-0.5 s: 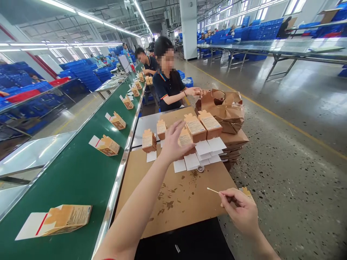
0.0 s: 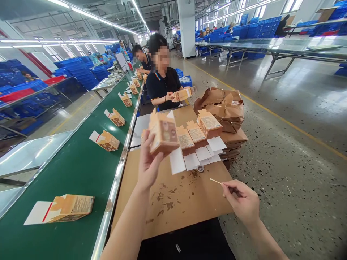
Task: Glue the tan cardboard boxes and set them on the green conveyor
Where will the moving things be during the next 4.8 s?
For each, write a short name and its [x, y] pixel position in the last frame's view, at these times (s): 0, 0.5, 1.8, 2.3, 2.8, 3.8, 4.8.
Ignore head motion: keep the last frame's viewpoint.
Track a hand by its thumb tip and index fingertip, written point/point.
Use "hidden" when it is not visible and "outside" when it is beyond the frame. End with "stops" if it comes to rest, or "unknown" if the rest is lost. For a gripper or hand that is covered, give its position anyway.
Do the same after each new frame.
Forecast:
cotton swab: [216, 182] [205, 169] [189, 187] [190, 190] [201, 185] [206, 171] [177, 195]
tan cardboard box: [163, 134] [145, 181] [155, 188] [65, 223] [101, 141] stops
tan cardboard box: [185, 140] [185, 140] [185, 140] [185, 140] [185, 140] [151, 174] [151, 181]
left hand: [163, 152]/[157, 136] [148, 191]/[146, 184] [164, 199]/[156, 187] [98, 215]/[75, 222] [70, 231]/[30, 256] [140, 189]/[142, 176] [162, 191]/[155, 180]
right hand: [222, 183]/[220, 189] [204, 168]/[206, 173] [192, 187]/[193, 193] [193, 189]/[193, 195] [205, 184]/[205, 191] [206, 169]/[207, 175] [177, 194]/[177, 201]

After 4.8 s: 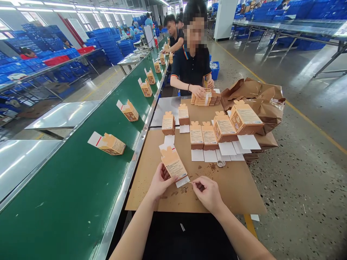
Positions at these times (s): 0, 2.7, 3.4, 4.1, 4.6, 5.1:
cotton swab: [191, 182] [229, 172] [194, 180] [208, 178] [210, 182] [208, 179]
tan cardboard box: [173, 163] [144, 111] stops
tan cardboard box: [196, 135] hidden [180, 156] [187, 163] [189, 167] [82, 190]
right hand: [192, 182]/[191, 188] [235, 174]/[231, 178] [197, 179]/[196, 185] [212, 177]/[211, 184] [215, 182]/[213, 189] [214, 181]/[212, 186]

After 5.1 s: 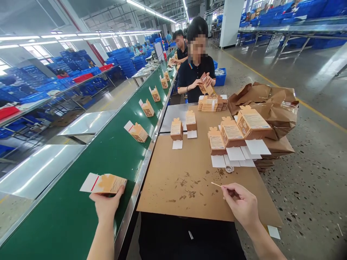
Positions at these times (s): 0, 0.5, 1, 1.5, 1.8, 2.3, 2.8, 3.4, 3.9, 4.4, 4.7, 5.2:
cotton swab: [217, 184] [241, 189] [269, 204] [243, 176] [234, 170] [199, 183] [211, 180] [216, 183] [219, 183] [240, 186] [252, 192] [260, 193]
tan cardboard box: [107, 184] [154, 109] stops
tan cardboard box: [253, 123] [253, 123] [253, 123] [209, 143] [174, 159] [182, 160] [187, 165] [194, 170] [110, 184] [131, 171] stops
tan cardboard box: [232, 132] [232, 132] [232, 132] [232, 132] [232, 132] [232, 132] [232, 132] [232, 132] [232, 132] [232, 132] [232, 132] [221, 131]
left hand: [124, 184]/[100, 190] [134, 179]/[115, 180] [255, 139]/[263, 118] unknown
right hand: [222, 185]/[221, 192] [248, 190]/[245, 196] [281, 210]/[271, 217] [250, 178]/[246, 184] [235, 168]/[235, 174] [200, 183]/[199, 189] [212, 180]/[211, 186] [220, 184]/[218, 191] [224, 183]/[222, 189] [247, 189]/[244, 194] [262, 196]/[257, 201] [270, 198]/[264, 202]

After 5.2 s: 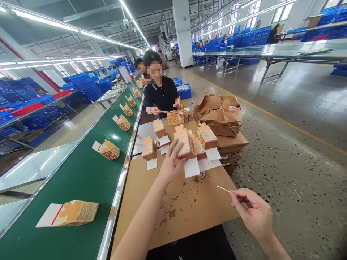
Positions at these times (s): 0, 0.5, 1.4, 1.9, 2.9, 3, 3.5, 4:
cotton swab: [224, 189] [207, 174] [184, 197] [196, 192] [198, 192] [201, 190] [192, 190] [195, 188]
tan cardboard box: [185, 142] [159, 183] [159, 181] [166, 189] [123, 198] [72, 228] [59, 242] [90, 191]
left hand: [183, 158]/[182, 145] [158, 194]/[156, 182] [168, 193]/[158, 182] [173, 205]/[162, 189] [142, 203]/[124, 195] [106, 220]/[75, 230] [90, 242]/[59, 248] [90, 231]/[57, 247]
right hand: [231, 191]/[228, 197] [205, 171]/[207, 177] [184, 196]/[184, 203] [198, 191]/[199, 198] [203, 192]/[203, 199] [205, 191]/[206, 195] [195, 191]/[197, 195] [203, 189]/[202, 196]

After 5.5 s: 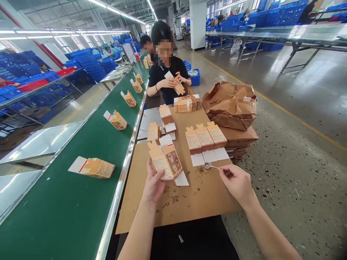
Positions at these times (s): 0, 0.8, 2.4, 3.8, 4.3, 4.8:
cotton swab: [214, 168] [187, 190] [197, 183] hidden hidden [211, 183]
tan cardboard box: [165, 160] [169, 167] [83, 206] [82, 181] [94, 169] [97, 162]
left hand: [165, 166]/[158, 153] [176, 176]/[167, 168] [103, 201]/[71, 216] unknown
right hand: [219, 167]/[218, 172] [188, 189]/[188, 195] [202, 183]/[201, 189] unknown

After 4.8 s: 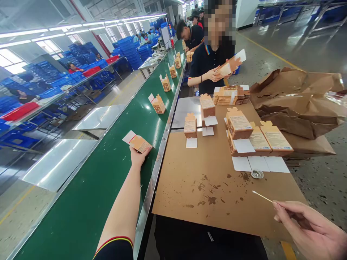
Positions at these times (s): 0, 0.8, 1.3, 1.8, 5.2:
cotton swab: [264, 197] [299, 214] [273, 182] [245, 182] [295, 206]
tan cardboard box: [139, 144] [182, 138] stops
tan cardboard box: [239, 123] [239, 123] [218, 134] [209, 159] [132, 158]
right hand: [268, 202]/[273, 207] [316, 222]/[306, 230] [282, 185]/[274, 191] [252, 183]/[247, 186] [311, 214]/[302, 220]

